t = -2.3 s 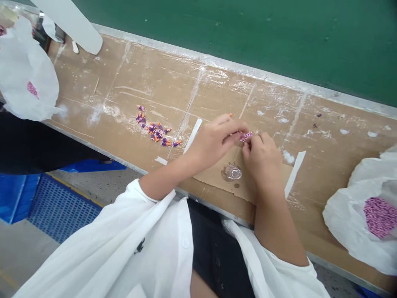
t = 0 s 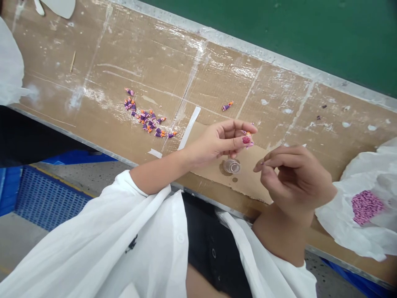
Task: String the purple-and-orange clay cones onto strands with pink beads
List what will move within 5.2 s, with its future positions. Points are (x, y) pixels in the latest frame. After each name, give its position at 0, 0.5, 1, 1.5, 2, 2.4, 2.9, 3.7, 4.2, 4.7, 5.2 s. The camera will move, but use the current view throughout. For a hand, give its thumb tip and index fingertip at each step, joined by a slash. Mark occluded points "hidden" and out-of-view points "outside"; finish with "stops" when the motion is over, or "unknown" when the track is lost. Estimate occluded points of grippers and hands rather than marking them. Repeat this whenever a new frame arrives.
purple-and-orange clay cone: (248, 138) (253, 152) (249, 151) (255, 152) (262, 156) (228, 106) stops
purple-and-orange clay cone: (172, 134) (172, 134) (172, 134) (172, 134) (172, 134) (171, 134) (171, 134) (245, 128) (247, 134) (249, 140) (251, 147)
left hand: (261, 142)/(253, 133) (265, 151)/(253, 148) (265, 153)/(252, 150) (267, 154)/(253, 146) (274, 161)/(257, 150) (222, 107)/(227, 100) (168, 135)/(165, 135) (246, 128)/(238, 132) (239, 141)/(242, 144) (256, 157)/(242, 154) (259, 150)/(245, 153)
right hand: (258, 163)/(262, 171) (258, 157)/(256, 165) (251, 158)/(247, 166) (253, 160)/(265, 164) (264, 163)/(271, 169) (271, 162)/(270, 169) (273, 157)/(273, 167) (250, 136)/(247, 139) (257, 144)/(257, 149) (246, 150)/(248, 156) (247, 151)/(249, 152)

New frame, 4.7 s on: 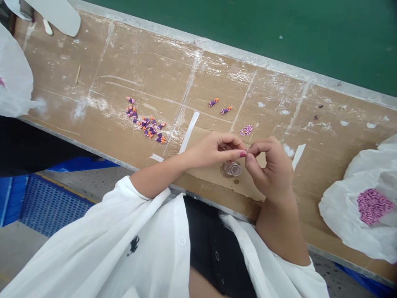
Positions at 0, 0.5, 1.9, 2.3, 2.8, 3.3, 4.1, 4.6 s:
purple-and-orange clay cone: (246, 143) (248, 149) (233, 128) (233, 132) (243, 154) (242, 156) (243, 157) (231, 131)
left hand: (254, 158)/(241, 156) (257, 152)/(243, 155) (240, 131)/(229, 122) (244, 134)/(236, 128) (250, 156)/(244, 151) (249, 158)/(242, 153) (252, 165)/(235, 151) (218, 109)/(227, 105)
right hand: (244, 152)/(248, 158) (246, 153)/(248, 154) (239, 172)/(241, 178) (246, 167)/(247, 175) (249, 160)/(250, 166) (245, 160)/(245, 169) (257, 164)/(263, 165) (259, 161)/(268, 162)

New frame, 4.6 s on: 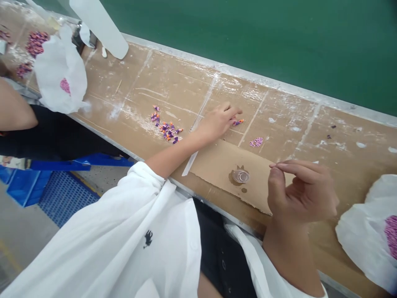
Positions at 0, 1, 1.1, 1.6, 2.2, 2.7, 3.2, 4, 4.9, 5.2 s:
purple-and-orange clay cone: (240, 135) (230, 114) stops
purple-and-orange clay cone: (179, 131) (241, 128) (254, 128) (244, 140) hidden hidden hidden (253, 161) (243, 139) (242, 140)
left hand: (231, 121)/(239, 118) (239, 129)/(224, 129) (263, 135)/(244, 132) (252, 143)/(252, 144) (248, 148)/(253, 150) (269, 163)/(255, 162) (261, 162)/(248, 163) (261, 164)/(251, 167) (256, 145)/(253, 143) (257, 145)/(246, 135)
right hand: (267, 169)/(273, 167) (262, 151)/(257, 152) (257, 150)/(253, 152) (254, 147)/(253, 152) (251, 147)/(251, 152) (257, 157)/(258, 163) (254, 160)/(255, 162) (255, 162)/(257, 165) (251, 176)/(251, 183) (246, 176)/(247, 184)

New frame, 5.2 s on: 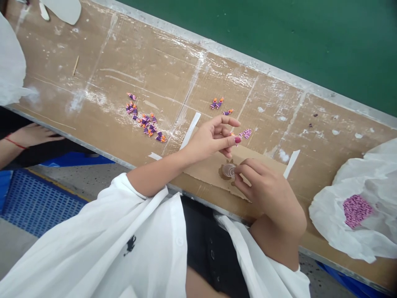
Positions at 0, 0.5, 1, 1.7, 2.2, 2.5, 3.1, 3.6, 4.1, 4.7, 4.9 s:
purple-and-orange clay cone: (234, 136) (244, 156) (243, 160) (245, 157) (229, 112) (227, 109) stops
purple-and-orange clay cone: hidden hidden hidden hidden hidden hidden hidden (199, 115) (231, 128) (233, 133) (236, 135)
left hand: (251, 141)/(237, 128) (260, 152)/(244, 150) (260, 160)/(244, 154) (257, 159)/(241, 152) (227, 115)/(234, 105) (218, 102)/(217, 91) (158, 118)/(153, 124) (205, 117)/(194, 119) (239, 124)/(228, 117) (241, 131)/(234, 131) (245, 132)/(237, 132)
right hand: (236, 171)/(238, 179) (248, 160)/(249, 165) (249, 163)/(247, 167) (255, 163)/(262, 166) (264, 160)/(270, 174) (265, 157)/(270, 171) (256, 148)/(262, 152) (306, 152)/(292, 158) (265, 140)/(268, 141) (247, 140)/(241, 146) (250, 137)/(246, 142)

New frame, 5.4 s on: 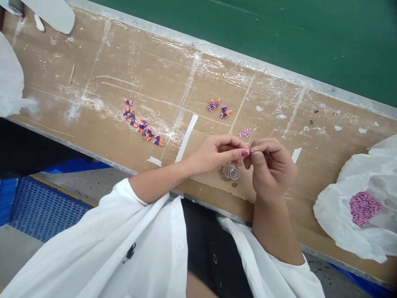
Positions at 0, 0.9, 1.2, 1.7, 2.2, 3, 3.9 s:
purple-and-orange clay cone: hidden hidden hidden hidden hidden (239, 142) (244, 161)
left hand: (258, 154)/(245, 155) (257, 161)/(241, 161) (260, 161)/(245, 160) (257, 163)/(244, 161) (254, 151)/(242, 150) (247, 144)/(241, 141) (255, 163)/(245, 158)
right hand: (252, 153)/(250, 155) (243, 160)/(244, 159) (249, 158)/(247, 154) (244, 159)/(245, 159) (251, 168)/(255, 176) (250, 168)/(253, 178) (250, 164)/(250, 174)

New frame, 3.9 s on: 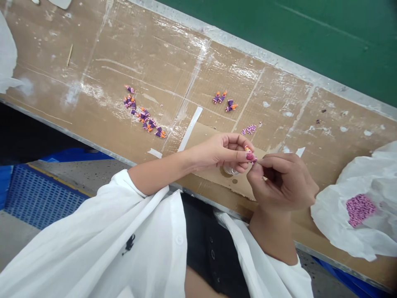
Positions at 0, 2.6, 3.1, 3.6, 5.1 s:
purple-and-orange clay cone: (251, 156) (216, 98) stops
purple-and-orange clay cone: hidden (164, 131) (206, 107) (237, 124) hidden
left hand: (262, 157)/(249, 153) (158, 130)/(161, 132) (214, 109)/(202, 113) (248, 129)/(240, 119) (273, 171)/(252, 168)

